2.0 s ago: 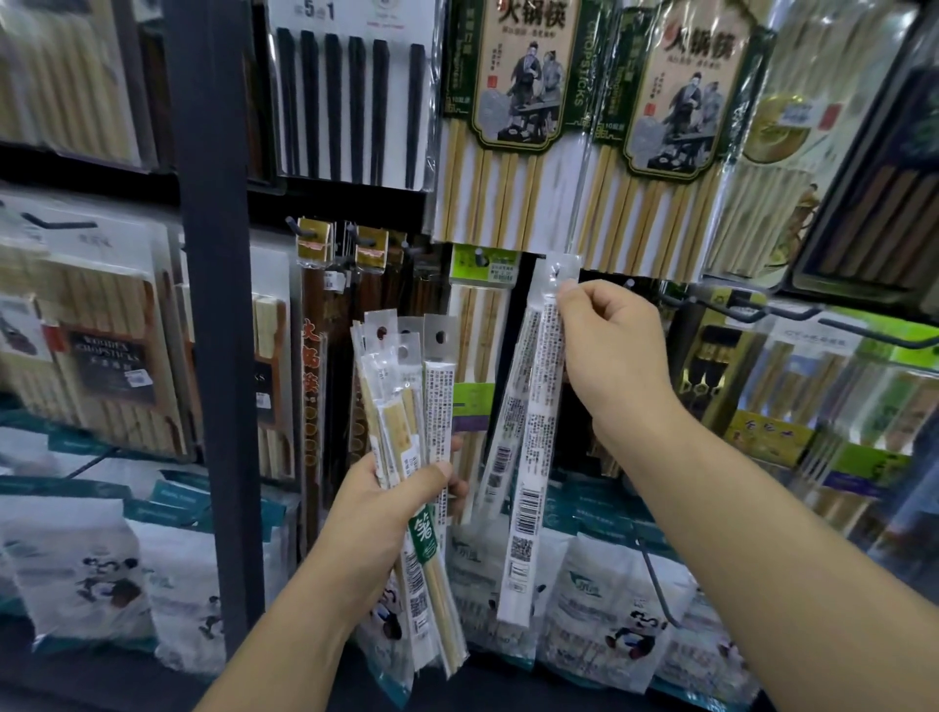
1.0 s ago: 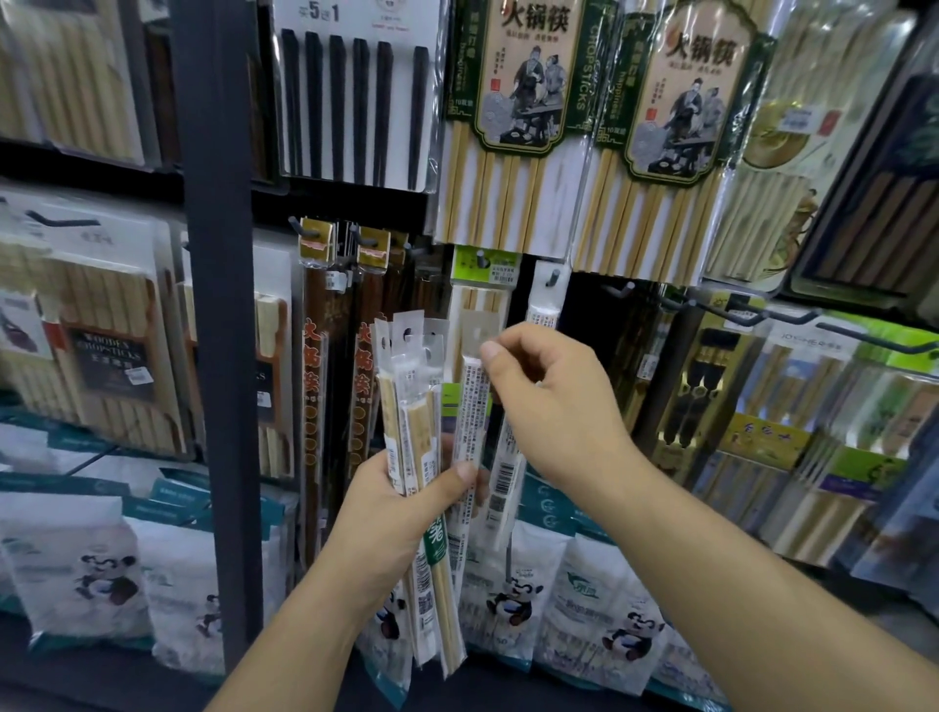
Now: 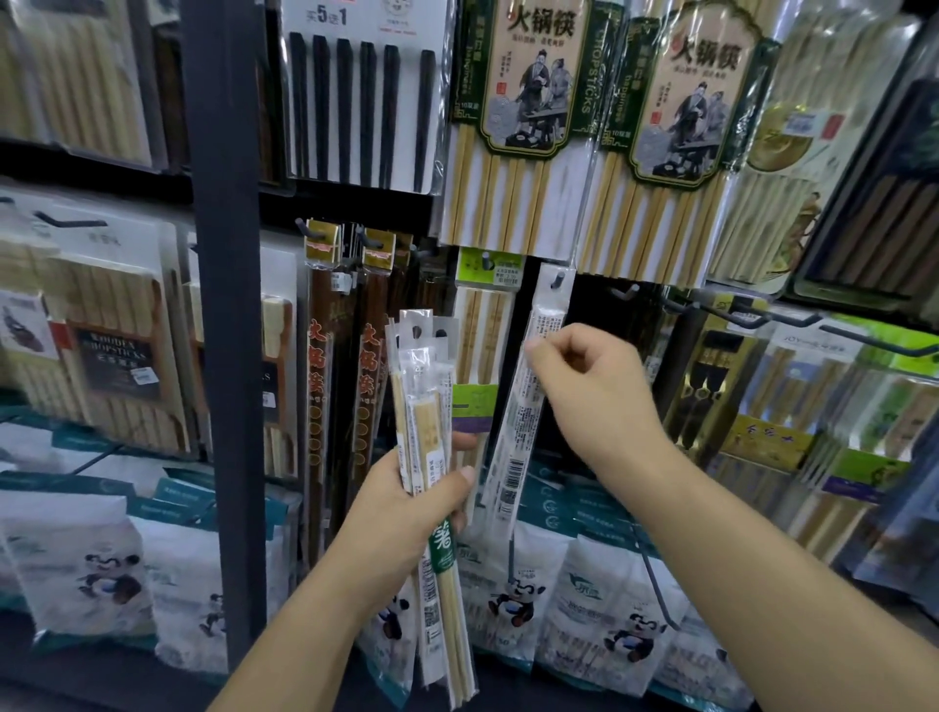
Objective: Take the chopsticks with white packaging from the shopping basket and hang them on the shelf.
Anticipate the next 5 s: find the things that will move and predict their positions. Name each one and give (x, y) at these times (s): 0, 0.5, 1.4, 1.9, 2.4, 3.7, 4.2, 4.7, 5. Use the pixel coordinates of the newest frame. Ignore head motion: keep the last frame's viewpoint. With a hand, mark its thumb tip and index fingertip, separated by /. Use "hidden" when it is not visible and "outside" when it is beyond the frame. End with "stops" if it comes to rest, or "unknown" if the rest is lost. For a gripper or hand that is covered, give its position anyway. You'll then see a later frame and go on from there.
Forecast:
white chopstick pack: hidden (462, 443) (545, 459) (534, 410) hidden hidden hidden hidden hidden
white chopstick pack with green label: hidden hidden hidden (457, 469) (525, 427) (523, 415) (523, 415) (523, 415) hidden
white chopstick pack with green label: (439, 529) (433, 516) (428, 513) (444, 513) (429, 509) (477, 500) (523, 457) (545, 422) (517, 407)
left hand: (473, 473)/(474, 447) (463, 461)/(463, 446) (451, 450)/(460, 451) (483, 456)/(473, 457) (451, 449)/(454, 464) (456, 447)/(474, 443) (451, 445)/(462, 449) (447, 445)/(460, 449) (446, 424)/(452, 450)
right hand: (528, 337)/(538, 375) (484, 355)/(479, 377) (564, 299)/(583, 354) (453, 392)/(456, 404) (573, 286)/(558, 326) (498, 360)/(497, 383) (567, 293)/(556, 321) (565, 296)/(568, 342) (555, 316)/(566, 352)

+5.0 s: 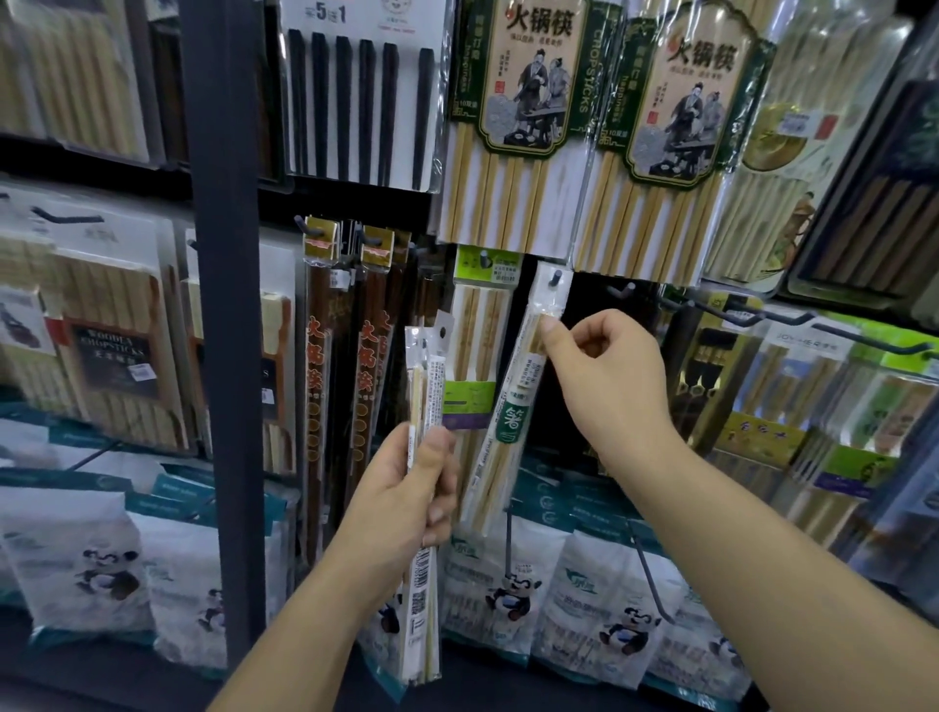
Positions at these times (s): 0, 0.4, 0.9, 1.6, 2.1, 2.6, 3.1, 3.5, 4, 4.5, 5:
white chopstick pack: (425, 499) (446, 511) (517, 451) (533, 460) (528, 409) hidden hidden hidden hidden hidden hidden
white chopstick pack with green label: hidden hidden (428, 497) (427, 502) (447, 496) (506, 447) (524, 444) (538, 425) (541, 409) hidden hidden
white chopstick pack with green label: hidden hidden hidden hidden (441, 499) (435, 486) (433, 491) (445, 488) (501, 501) (527, 470) (542, 462)
left hand: (445, 420)/(451, 446) (459, 438)/(486, 449) (451, 438)/(458, 473) (443, 437)/(461, 464) (461, 443)/(475, 446) (456, 433)/(476, 437) (443, 449)/(474, 441) (466, 440)/(484, 422) (530, 448)/(537, 419) (562, 394)/(556, 367) (538, 347)/(556, 345)
right hand: (553, 314)/(564, 349) (459, 367)/(476, 392) (562, 286)/(553, 328) (563, 285)/(572, 324) (530, 335)/(535, 374) (555, 305)/(548, 343) (565, 284)/(568, 332) (574, 293)/(576, 339) (554, 319)/(525, 360) (574, 288)/(570, 337) (570, 287)/(592, 329)

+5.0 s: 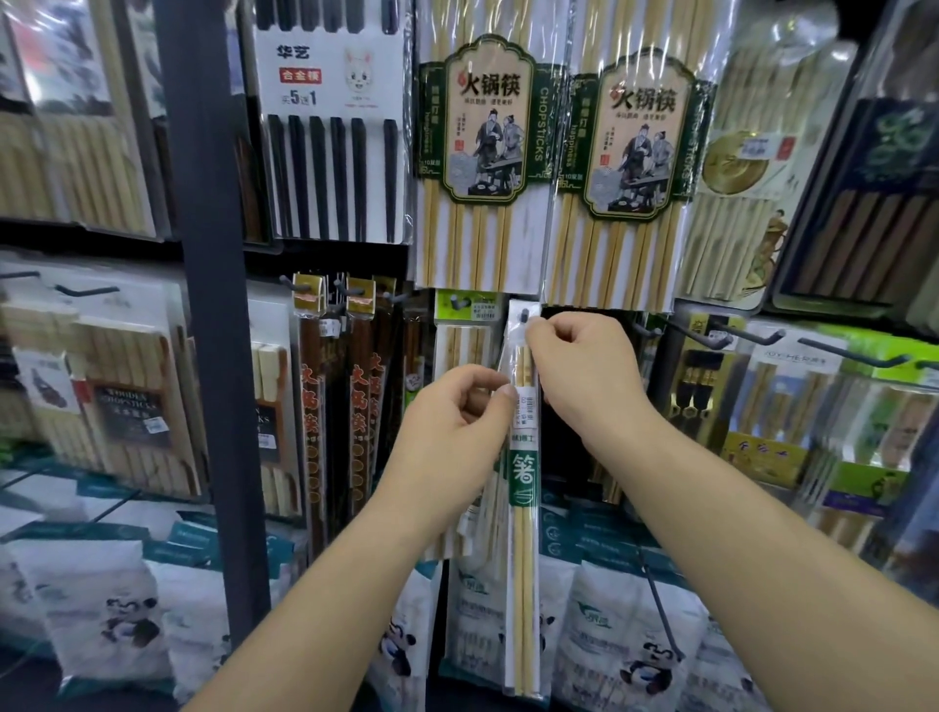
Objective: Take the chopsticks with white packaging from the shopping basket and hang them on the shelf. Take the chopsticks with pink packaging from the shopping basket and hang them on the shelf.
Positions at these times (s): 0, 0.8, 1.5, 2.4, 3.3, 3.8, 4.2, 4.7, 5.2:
white chopstick pack with green label: (524, 496) (513, 438) (515, 413) (516, 414) (507, 401) hidden hidden hidden hidden
left hand: (509, 383)/(524, 381) (517, 359)/(534, 352) (521, 339)/(538, 342) (520, 345)/(536, 352) (467, 663)/(452, 634) outside outside outside outside
right hand: (540, 323)/(560, 363) (532, 373)/(532, 346) (524, 350)/(511, 344) (531, 358)/(519, 350) (533, 702)/outside outside outside outside outside

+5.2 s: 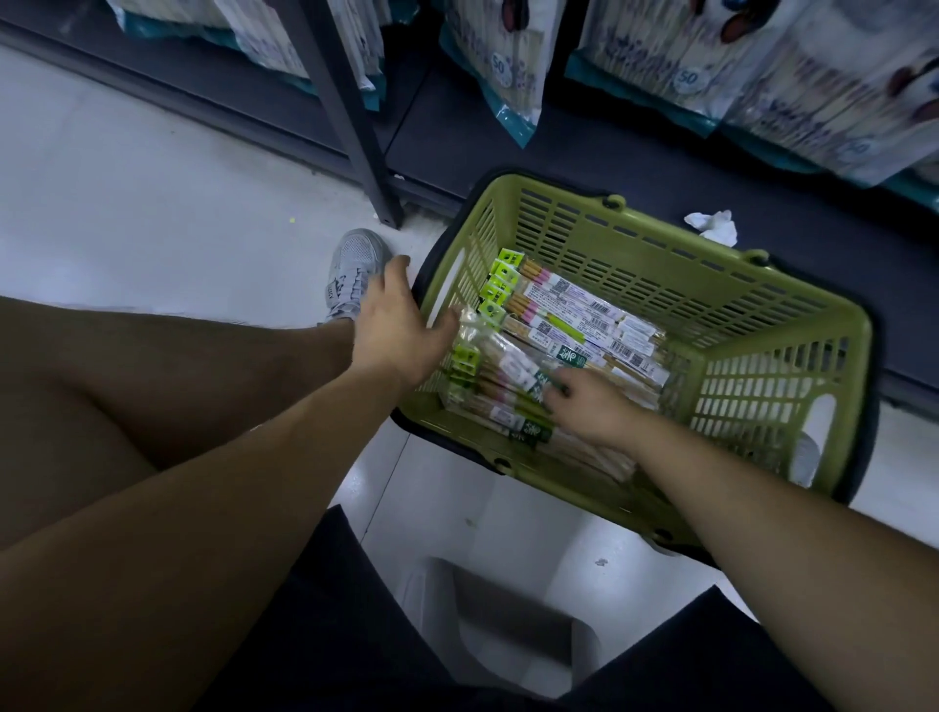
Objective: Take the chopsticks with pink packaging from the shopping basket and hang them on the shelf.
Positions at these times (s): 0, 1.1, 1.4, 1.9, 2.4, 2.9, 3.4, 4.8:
white chopstick pack with green label: (540, 385) (432, 302) (434, 302) (438, 301) (473, 318) (437, 292) (422, 288) (426, 289)
left hand: (452, 310)/(414, 276) (447, 257)/(446, 268) (447, 257)/(444, 268) (450, 257)/(449, 266) (478, 239)/(479, 267) (440, 250)/(441, 259) (445, 237)/(425, 256) (446, 241)/(431, 257)
right hand: (541, 387)/(554, 407) (529, 431)/(533, 445) (539, 431)/(539, 422) (542, 439)/(538, 422) (516, 326)/(513, 310) (556, 330)/(553, 328) (584, 335)/(589, 332) (556, 370)/(565, 358)

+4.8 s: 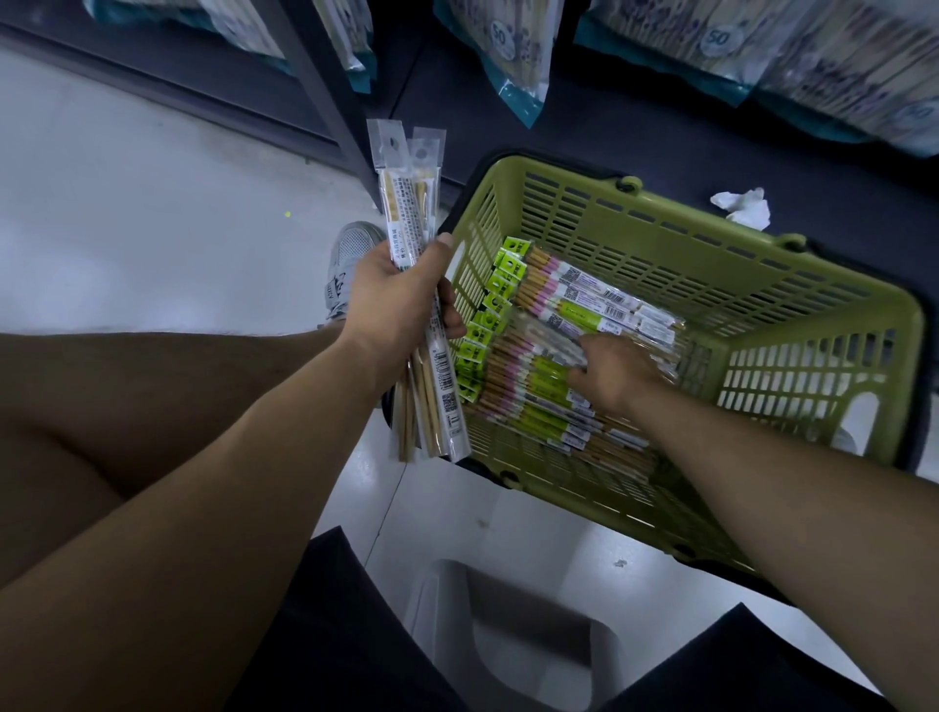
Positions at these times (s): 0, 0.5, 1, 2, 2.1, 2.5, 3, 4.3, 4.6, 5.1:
white chopstick pack: (421, 291) (564, 278) (657, 222) hidden hidden hidden hidden hidden hidden hidden
white chopstick pack with green label: (587, 360) (545, 325) (596, 281) hidden hidden hidden hidden hidden hidden hidden
white chopstick pack with green label: (427, 294) (454, 312) (529, 223) hidden hidden hidden hidden hidden hidden hidden
left hand: (446, 240)/(430, 258) (513, 251)/(501, 278) (653, 152)/(595, 164) unknown
right hand: (571, 368)/(579, 354) (531, 294)/(531, 304) (598, 226)/(669, 261) unknown

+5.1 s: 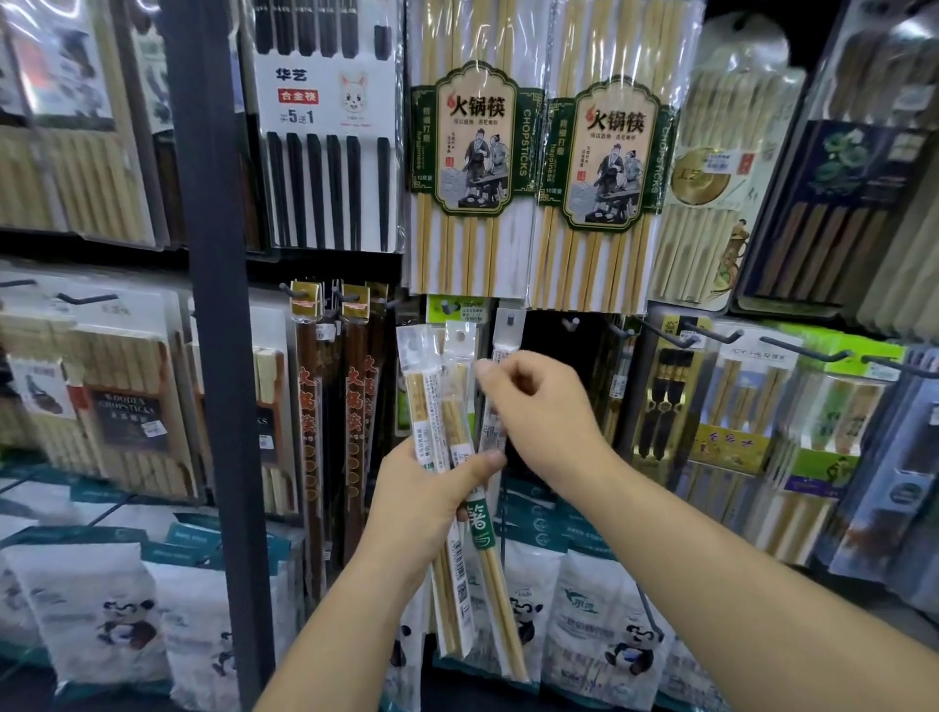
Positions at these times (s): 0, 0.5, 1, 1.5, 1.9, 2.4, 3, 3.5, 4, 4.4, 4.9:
white chopstick pack with green label: (480, 514) (502, 455) (506, 458) (496, 434) hidden hidden hidden hidden hidden hidden hidden
white chopstick pack with green label: hidden (440, 465) (451, 468) (467, 467) (491, 457) (498, 431) (498, 436) hidden hidden hidden hidden
white chopstick pack with green label: hidden hidden hidden hidden hidden (444, 493) (461, 494) (486, 463) (496, 465) (492, 442) (492, 442)
white chopstick pack: (446, 496) (440, 499) (439, 502) (446, 501) (440, 498) (440, 492) (454, 501) (435, 506) (449, 501) (471, 497) (504, 472)
white chopstick pack with green label: hidden hidden hidden hidden hidden hidden hidden (426, 502) (428, 497) (445, 497) (445, 502)
left hand: (503, 448)/(482, 433) (444, 419)/(461, 427) (450, 428)/(465, 424) (461, 430)/(473, 414) (447, 428)/(465, 423) (446, 422)/(453, 434) (463, 422)/(482, 422) (441, 418)/(440, 437) (431, 422)/(448, 412) (472, 420)/(488, 411) (453, 421)/(486, 421)
right hand: (477, 361)/(490, 399) (521, 326)/(509, 345) (526, 337)/(523, 364) (495, 342)/(488, 376) (520, 332)/(515, 367) (518, 350)/(523, 384) (475, 365)/(467, 387) (516, 332)/(515, 362) (519, 330)/(537, 378) (488, 349)/(497, 389) (514, 333)/(524, 373)

